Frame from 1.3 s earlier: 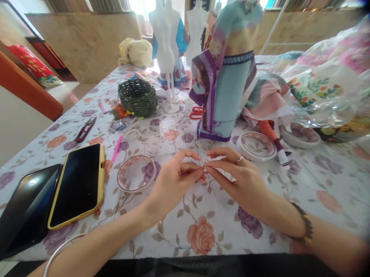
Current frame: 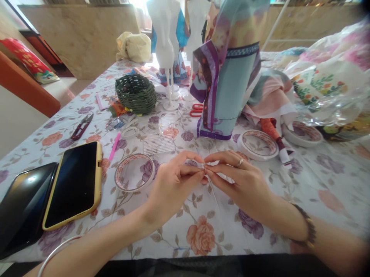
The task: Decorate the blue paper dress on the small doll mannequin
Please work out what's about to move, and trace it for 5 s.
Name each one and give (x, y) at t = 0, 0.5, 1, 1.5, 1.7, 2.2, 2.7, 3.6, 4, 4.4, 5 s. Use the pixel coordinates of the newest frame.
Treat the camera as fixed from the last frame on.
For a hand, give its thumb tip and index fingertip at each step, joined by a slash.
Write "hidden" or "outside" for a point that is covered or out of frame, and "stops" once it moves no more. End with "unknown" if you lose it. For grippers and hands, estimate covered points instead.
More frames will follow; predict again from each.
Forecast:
right hand: (210, 172)/(207, 177) (211, 169)/(205, 174) (212, 168)/(203, 170) (212, 170)/(203, 170) (212, 170)/(202, 171) (211, 171)/(204, 173) (210, 171)/(201, 170) (210, 173)/(202, 172) (212, 171)/(202, 171) (212, 168)/(202, 170) (210, 172)/(203, 174)

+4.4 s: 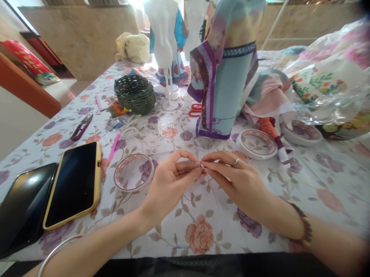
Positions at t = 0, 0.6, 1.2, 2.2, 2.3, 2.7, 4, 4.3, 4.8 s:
small piece of double-sided tape: (201, 165) (201, 167) (201, 168) (201, 167) (202, 168) (207, 173) stops
left hand: (206, 168)/(198, 163) (204, 171)/(199, 166) (200, 173)/(201, 168) (198, 174)/(201, 167) (198, 174)/(201, 168) (203, 178)/(208, 172) (204, 179)/(209, 174) (204, 179)/(208, 173) (203, 176)/(203, 169)
right hand: (210, 168)/(201, 169) (208, 172)/(202, 174) (208, 170)/(201, 174) (209, 169)/(204, 167) (213, 169)/(205, 172) (217, 170)/(210, 179) (218, 173)/(214, 180) (218, 176)/(211, 180) (221, 169)/(216, 176)

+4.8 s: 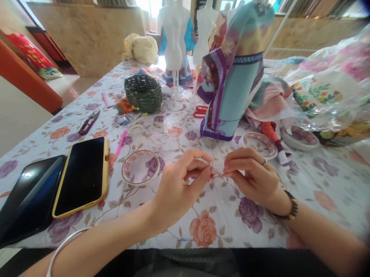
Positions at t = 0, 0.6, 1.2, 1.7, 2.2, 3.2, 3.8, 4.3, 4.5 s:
small piece of double-sided tape: (214, 171) (210, 166) (213, 168) (215, 167) (215, 165) (213, 163) (193, 151) (179, 142) (182, 144)
left hand: (210, 171)/(211, 164) (209, 169)/(209, 163) (219, 176)/(211, 164) (218, 172)/(220, 162) (215, 168)/(219, 160) (220, 169)/(212, 165) (195, 153)/(189, 150) (183, 147)/(177, 143) (183, 149)/(179, 143)
right hand: (227, 166)/(223, 171) (213, 167)/(212, 170) (213, 166)/(214, 170) (215, 163)/(213, 169) (215, 162)/(210, 167) (214, 161)/(213, 166) (148, 90)/(149, 95) (142, 80)/(137, 83) (133, 87)/(130, 84)

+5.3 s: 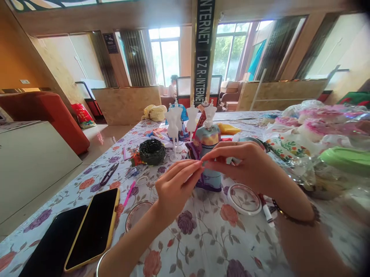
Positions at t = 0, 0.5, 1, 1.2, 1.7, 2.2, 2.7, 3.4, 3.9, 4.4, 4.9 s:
small mannequin in blue paper dress: (209, 154) (209, 154) (209, 154) (209, 154) (209, 154) (214, 151) (210, 152) (210, 157) (214, 163) stops
small piece of double-sided tape: (202, 162) (225, 141) (225, 140) hidden hidden hidden hidden hidden hidden hidden hidden
left hand: (201, 170)/(206, 167) (224, 144)/(230, 142) (225, 144)/(230, 140) (225, 145)/(229, 143) (221, 145)/(226, 143) (219, 135)/(218, 125) (215, 114)/(209, 114) (219, 112)/(213, 113) (224, 121)/(218, 120) (223, 127)/(219, 122) (222, 126)/(218, 122)
right hand: (207, 164)/(202, 165) (231, 139)/(225, 140) (224, 143)/(222, 146) (225, 144)/(224, 150) (225, 149)/(221, 150) (235, 129)/(234, 131) (239, 124)/(237, 125) (236, 126)/(232, 127) (233, 131)/(229, 130) (232, 136)/(230, 134) (231, 136)/(227, 134)

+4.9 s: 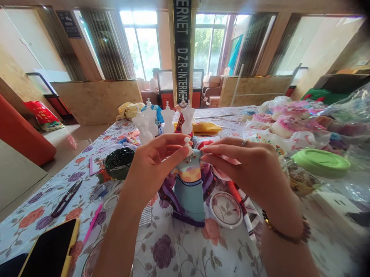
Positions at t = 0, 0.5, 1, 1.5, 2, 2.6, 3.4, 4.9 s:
right hand: (205, 157)/(201, 155) (206, 157)/(202, 154) (206, 157)/(201, 154) (206, 158)/(204, 157) (205, 158)/(205, 159) (212, 150)/(205, 146) (205, 150)/(198, 153) (199, 152)/(194, 151)

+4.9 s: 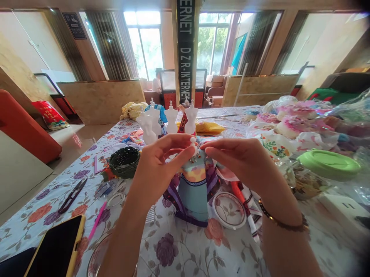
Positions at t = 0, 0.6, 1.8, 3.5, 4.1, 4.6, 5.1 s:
left hand: (199, 148)/(194, 140) (197, 146)/(194, 137) (195, 146)/(192, 136) (168, 228)/(174, 225) (128, 149)/(129, 149) (140, 132)/(136, 132) (129, 140)/(130, 141)
right hand: (204, 151)/(198, 151) (203, 147)/(201, 154) (199, 145)/(210, 159) (190, 182)/(189, 149) (194, 179)/(189, 150) (195, 183)/(189, 152) (198, 182)/(191, 146)

